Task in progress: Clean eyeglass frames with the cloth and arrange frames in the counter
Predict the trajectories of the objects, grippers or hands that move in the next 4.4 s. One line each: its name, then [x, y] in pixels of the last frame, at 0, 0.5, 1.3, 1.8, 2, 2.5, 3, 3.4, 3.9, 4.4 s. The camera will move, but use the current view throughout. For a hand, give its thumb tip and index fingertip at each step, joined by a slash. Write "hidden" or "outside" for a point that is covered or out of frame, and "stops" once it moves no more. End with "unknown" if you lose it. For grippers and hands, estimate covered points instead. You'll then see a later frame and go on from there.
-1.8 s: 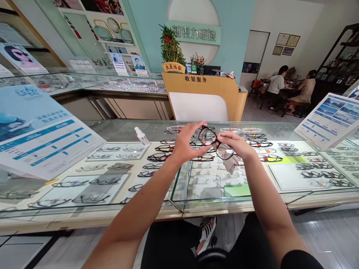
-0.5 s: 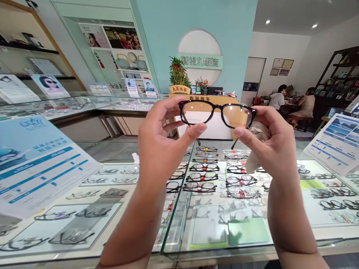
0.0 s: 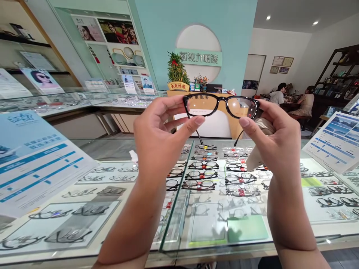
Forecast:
beige cleaning cloth: [258, 147] [254, 156] [255, 158] [252, 136] [252, 137] [253, 134] [252, 152] [253, 158] [252, 152] [253, 135]
left hand: [204, 118]/[188, 99] [216, 123]/[192, 100] [223, 125]/[194, 105] [207, 119]/[190, 98] [207, 120]/[193, 102] [212, 120]/[193, 102] [212, 121]/[183, 100] [217, 123]/[185, 101] [219, 123]/[186, 96] [216, 119]/[193, 99]
right hand: [238, 118]/[244, 101] [230, 123]/[230, 112] [228, 124]/[227, 117] [226, 119]/[240, 102] [224, 118]/[242, 105] [220, 124]/[242, 107] [227, 119]/[235, 109] [225, 123]/[228, 116] [224, 124]/[233, 111] [222, 122]/[244, 104]

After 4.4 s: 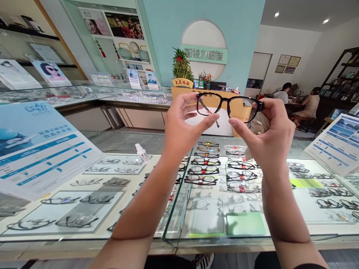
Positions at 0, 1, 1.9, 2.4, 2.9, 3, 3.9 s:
beige cleaning cloth: [256, 133] [250, 149] stops
left hand: [220, 116]/[199, 95] [224, 124]/[187, 92] [218, 120]/[185, 82] [222, 125]/[188, 87] [221, 123]/[187, 83] [218, 119]/[186, 81] [210, 106]/[186, 91]
right hand: [227, 119]/[249, 102] [260, 101]/[247, 122] [261, 99]/[249, 107] [268, 96]/[243, 97] [267, 99]/[247, 102] [262, 99]/[251, 104] [261, 97]/[250, 111]

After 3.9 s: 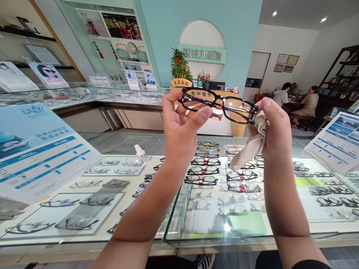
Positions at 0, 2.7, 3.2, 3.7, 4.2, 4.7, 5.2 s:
black-framed eyeglasses: [219, 103] hidden [178, 130] [225, 137] [216, 142] [206, 151] [207, 151]
beige cleaning cloth: [251, 146] hidden [198, 146] [228, 165] hidden hidden hidden
right hand: [260, 97]/[250, 110] [186, 145]/[186, 142] [184, 133]/[185, 131] [226, 141]/[225, 140] [221, 148]/[219, 146] [212, 156]/[210, 154] [212, 156]/[212, 156]

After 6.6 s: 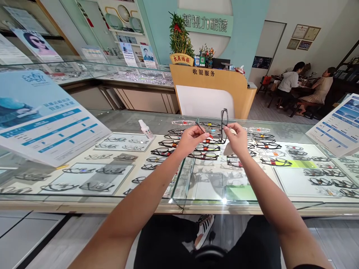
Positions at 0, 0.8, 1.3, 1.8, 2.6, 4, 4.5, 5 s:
black-framed eyeglasses: [223, 127] [211, 131] [208, 135] [210, 134] [228, 121] [218, 127] [230, 125] [233, 124]
beige cleaning cloth: [228, 149] hidden hidden [222, 158] [227, 149] [226, 155] [231, 156] [232, 156]
small white spray bottle: [146, 129] [146, 129] [146, 129] [146, 129] [146, 129] [146, 129] [146, 126] [153, 112]
left hand: [213, 134]/[204, 135] [212, 133]/[207, 140] [214, 135]/[208, 139] [213, 133]/[208, 137] [203, 128]/[200, 132] [166, 111]/[165, 109] [157, 129]/[145, 122] [163, 114]/[154, 110]
right hand: [224, 126]/[225, 129] [214, 133]/[213, 134] [213, 137]/[208, 137] [210, 133]/[212, 135] [225, 123]/[227, 128] [218, 129]/[221, 133] [231, 120]/[231, 129] [235, 120]/[233, 128]

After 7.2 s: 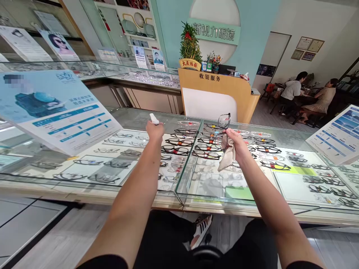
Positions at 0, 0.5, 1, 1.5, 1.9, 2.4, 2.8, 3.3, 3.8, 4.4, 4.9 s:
black-framed eyeglasses: [224, 129] [224, 129] [238, 123] [242, 120] [243, 118] [243, 120] [229, 126] [222, 129] stops
beige cleaning cloth: [227, 155] [226, 156] [231, 147] [230, 142] [219, 137] [196, 144] [197, 145] [209, 148] [215, 156] stops
right hand: [225, 129]/[224, 133] [226, 130]/[224, 132] [238, 120]/[238, 123] [242, 118]/[243, 120] [244, 118]/[243, 119] [244, 117]/[244, 120] [231, 125]/[230, 128] [224, 129]/[223, 134] [218, 131]/[220, 135] [222, 130]/[223, 133] [221, 131]/[222, 134]

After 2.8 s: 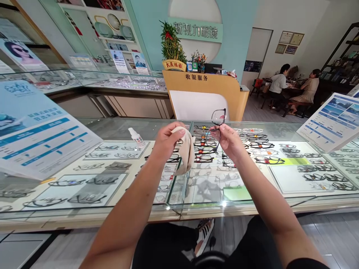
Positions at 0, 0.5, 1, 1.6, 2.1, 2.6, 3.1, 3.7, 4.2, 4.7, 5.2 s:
black-framed eyeglasses: [217, 126] [210, 130] [211, 130] [213, 128] [212, 129] [213, 129] [212, 130] [212, 130] [210, 131] [213, 130] [213, 130]
beige cleaning cloth: [186, 149] [199, 152] [205, 159] [209, 161] [209, 160] [211, 159] [210, 159] [211, 159] [210, 160] [207, 156] [212, 157]
left hand: [187, 130]/[180, 136] [190, 131]/[184, 137] [198, 134]/[201, 143] [214, 141]/[203, 146] [208, 141]/[206, 138] [210, 139]/[199, 148] [207, 139]/[203, 141] [209, 142]/[206, 142] [212, 147]/[206, 148] [205, 132]/[207, 139] [213, 142]/[212, 148]
right hand: [219, 125]/[218, 128] [212, 130]/[212, 135] [206, 132]/[210, 137] [209, 131]/[213, 134] [209, 132]/[211, 135] [209, 131]/[212, 135] [209, 132]/[210, 136] [210, 131]/[211, 135] [207, 134]/[208, 137] [212, 130]/[214, 133] [212, 131]/[214, 134]

